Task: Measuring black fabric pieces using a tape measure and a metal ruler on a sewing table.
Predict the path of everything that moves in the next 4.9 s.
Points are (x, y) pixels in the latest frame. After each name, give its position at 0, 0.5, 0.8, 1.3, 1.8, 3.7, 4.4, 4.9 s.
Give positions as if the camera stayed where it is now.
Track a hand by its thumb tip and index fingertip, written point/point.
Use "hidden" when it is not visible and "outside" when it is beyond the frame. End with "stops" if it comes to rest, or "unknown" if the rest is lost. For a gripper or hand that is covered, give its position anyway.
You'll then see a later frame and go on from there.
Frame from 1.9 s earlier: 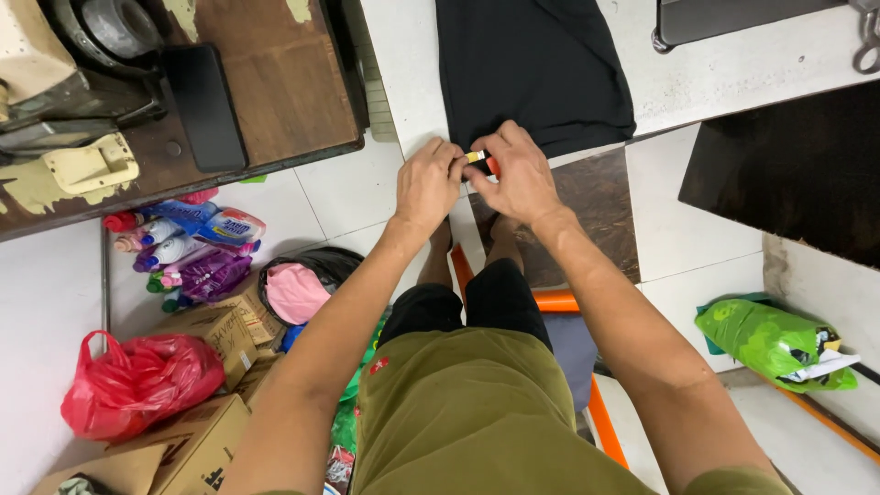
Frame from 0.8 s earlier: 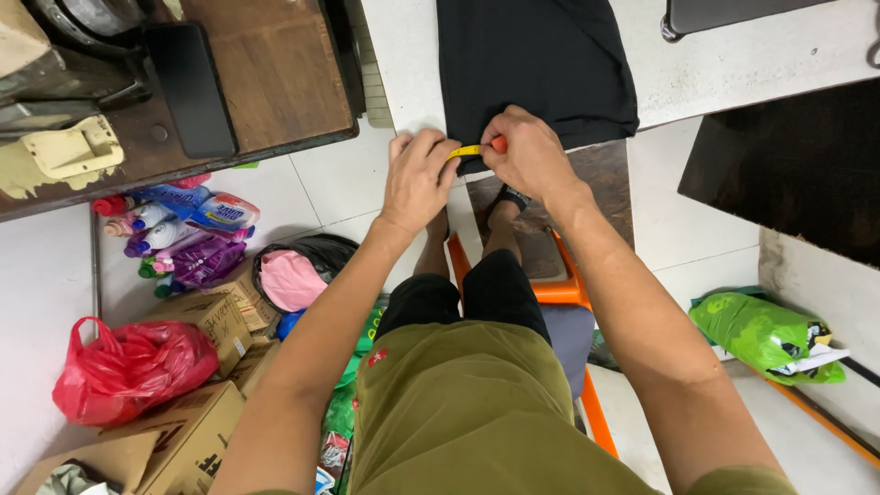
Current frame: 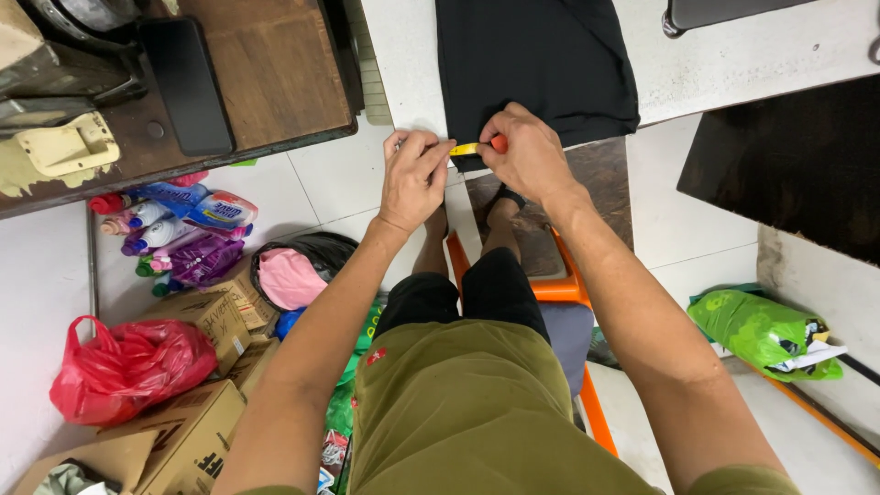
black trousers: (533, 71) (533, 71) (533, 71) (533, 71) (533, 71) (533, 71) (533, 71) outside
white and yellow tape measure: (465, 148) (468, 149) (471, 148) (472, 148) (471, 148) outside (500, 122) (474, 214)
orange tailor's chalk: (498, 143) (499, 144) (533, 130) (506, 132) (506, 128) hidden hidden (725, 145)
left hand: (447, 155)/(456, 143) (444, 158)/(458, 150) (449, 158)/(459, 149) (451, 157)/(456, 150) (451, 157)/(457, 151) outside (75, 202)/(98, 218) outside
right hand: (483, 152)/(487, 145) (482, 152)/(487, 146) (525, 106)/(525, 100) (500, 133)/(508, 125) (494, 137)/(504, 132) (853, 346)/(855, 290) unknown

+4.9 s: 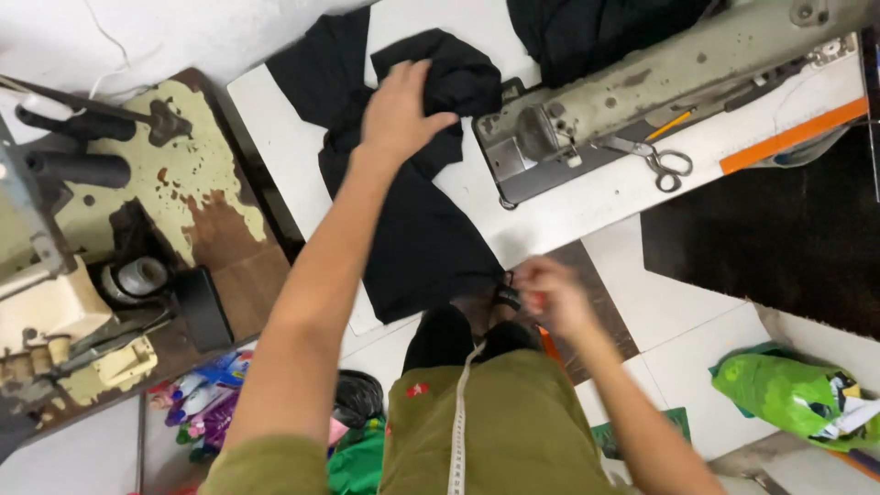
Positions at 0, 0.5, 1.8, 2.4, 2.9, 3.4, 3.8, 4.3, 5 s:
black trousers: (399, 186) (295, 157) (355, 132) (369, 168) (359, 142) (387, 142) (392, 158) (361, 198) (349, 169)
orange tailor's chalk: (533, 298) (480, 336) hidden hidden hidden hidden hidden (449, 248) hidden
metal ruler: hidden hidden hidden (873, 125) (873, 125) (866, 72) outside (413, 188) (416, 176)
left hand: (453, 118)/(428, 63) outside/(182, 12) (339, 171)/(304, 146) (390, 261)/(372, 232) (407, 259)/(381, 229) (424, 252)/(393, 222) (423, 250)/(390, 214) (422, 291)/(382, 235) (436, 228)/(413, 170)
right hand: (527, 287)/(521, 281) (463, 335)/(468, 334) (449, 194)/(459, 203) (481, 287)/(487, 288) (552, 259)/(553, 264) (860, 154)/(875, 152) (831, 276)/(852, 290) (423, 246)/(435, 229) (481, 304)/(465, 275)

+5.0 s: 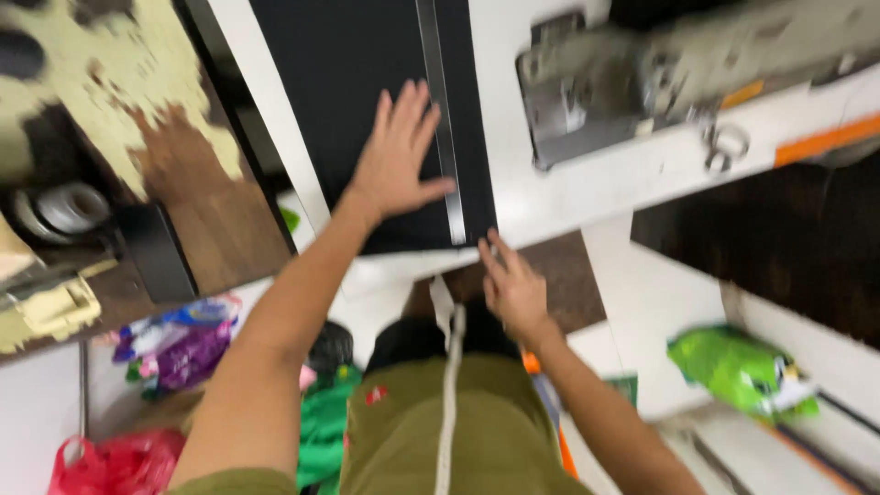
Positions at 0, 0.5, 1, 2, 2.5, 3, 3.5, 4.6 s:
orange tailor's chalk: hidden hidden hidden (473, 148) (463, 80) (475, 227) hidden (507, 297)
metal ruler: (440, 117) (450, 124) (453, 135) (446, 110) (447, 114) (450, 132) (448, 121) (457, 77)
left hand: (456, 186)/(437, 108) (463, 202)/(449, 125) (461, 204)/(450, 118) (459, 204)/(448, 118) (457, 204)/(446, 121) (460, 206)/(448, 120) (461, 205)/(450, 122) (462, 165)/(459, 79)
right hand: (493, 277)/(481, 243) (493, 272)/(479, 244) (525, 253)/(516, 236) (466, 152)/(476, 152) (462, 68)/(472, 92) (472, 228)/(477, 236) (477, 210)/(498, 204) (510, 288)/(508, 278)

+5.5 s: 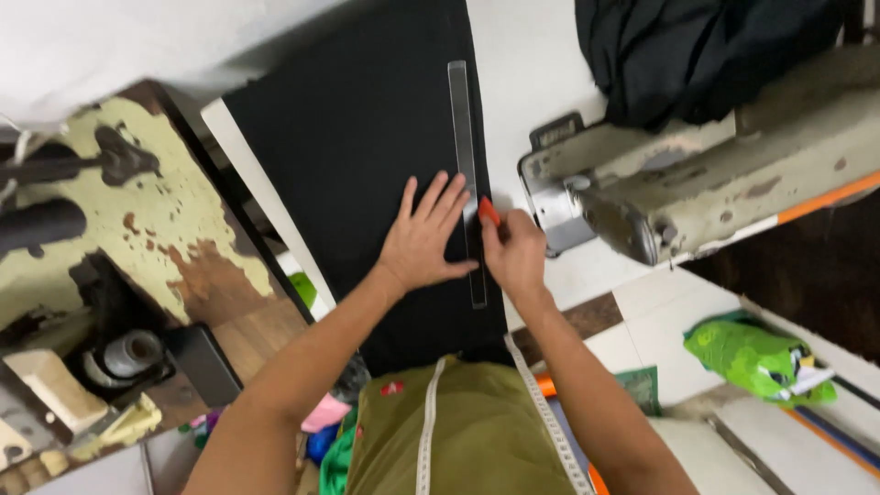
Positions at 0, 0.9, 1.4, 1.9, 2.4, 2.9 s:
orange tailor's chalk: (488, 212) (479, 137) outside (510, 333) (695, 390) (786, 166)
metal ruler: (467, 186) (454, 79) (451, 82) (501, 256) (681, 301) (747, 151)
left hand: (475, 266)/(468, 192) (462, 173)/(454, 81) (462, 169)/(450, 80) (495, 338)/(500, 298) (400, 336)/(352, 319) (386, 321)/(383, 323)
right hand: (484, 218)/(495, 222) (474, 144)/(486, 149) outside/(493, 21) (512, 334)/(515, 338) (692, 390)/(689, 403) (782, 171)/(790, 166)

